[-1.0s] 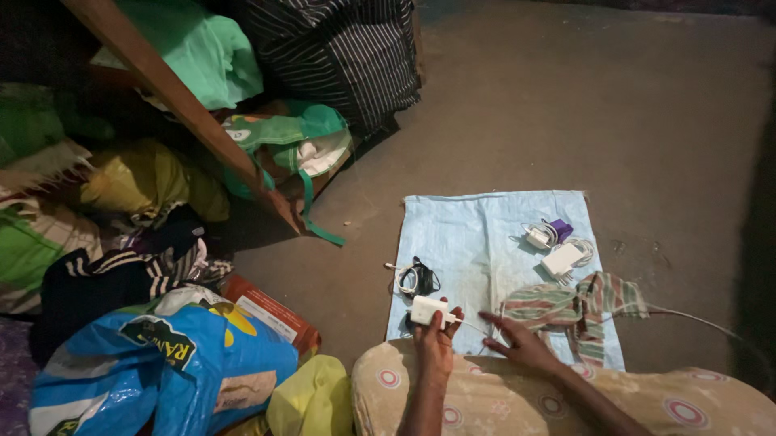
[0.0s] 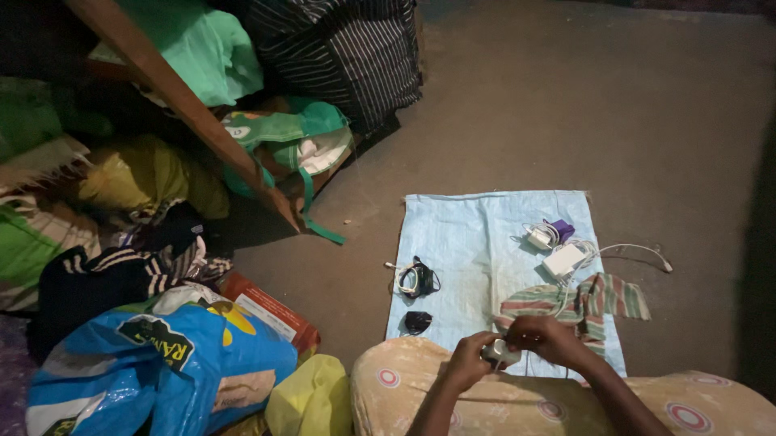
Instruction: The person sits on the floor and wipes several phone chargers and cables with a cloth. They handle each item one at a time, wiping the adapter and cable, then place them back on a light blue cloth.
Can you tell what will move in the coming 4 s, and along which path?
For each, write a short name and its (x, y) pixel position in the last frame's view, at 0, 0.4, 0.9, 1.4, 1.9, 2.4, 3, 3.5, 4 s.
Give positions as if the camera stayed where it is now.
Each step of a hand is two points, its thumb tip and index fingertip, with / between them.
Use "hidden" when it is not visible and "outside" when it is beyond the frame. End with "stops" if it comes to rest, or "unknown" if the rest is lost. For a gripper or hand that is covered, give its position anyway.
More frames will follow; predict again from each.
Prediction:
white charger with white cable: (501, 352) (489, 334) (434, 304) (469, 315) (494, 354) (501, 354) (449, 307) (461, 312) (500, 346)
left hand: (505, 367)/(504, 339) (488, 338)/(482, 317) (439, 308)/(423, 300) (475, 327)/(464, 307) (493, 363)/(499, 341) (497, 364)/(507, 343) (453, 317)/(437, 296) (454, 321)/(453, 300) (495, 356)/(503, 329)
right hand: (513, 348)/(511, 340) (502, 325)/(497, 319) (486, 362)/(482, 341) (501, 345)/(497, 337) (512, 355)/(515, 355) (508, 339)/(505, 334) (486, 341)/(478, 321) (494, 338)/(491, 333) (512, 330)/(503, 324)

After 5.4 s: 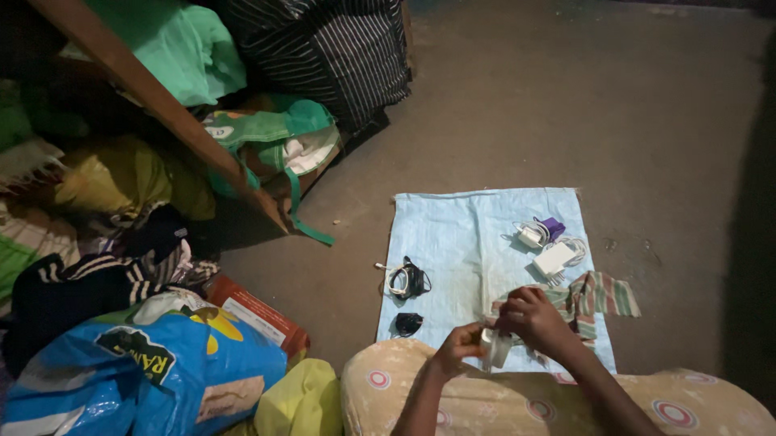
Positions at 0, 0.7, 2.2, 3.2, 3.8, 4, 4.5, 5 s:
white charger with white cable: (493, 346) (476, 343) (468, 339) (463, 334) (412, 246) (414, 249) (418, 256) hidden
left hand: (483, 352)/(496, 333) (483, 342)/(482, 324) (480, 328)/(471, 317) (470, 317)/(460, 312) (417, 247)/(411, 236) (425, 241)/(426, 237) (464, 261)/(442, 240) (458, 259)/(440, 237)
right hand: (505, 331)/(500, 325) (495, 334)/(492, 319) (488, 342)/(479, 330) (487, 333)/(482, 321) (492, 315)/(487, 307) (487, 316)/(484, 310) (481, 318)/(478, 312) (487, 338)/(484, 325)

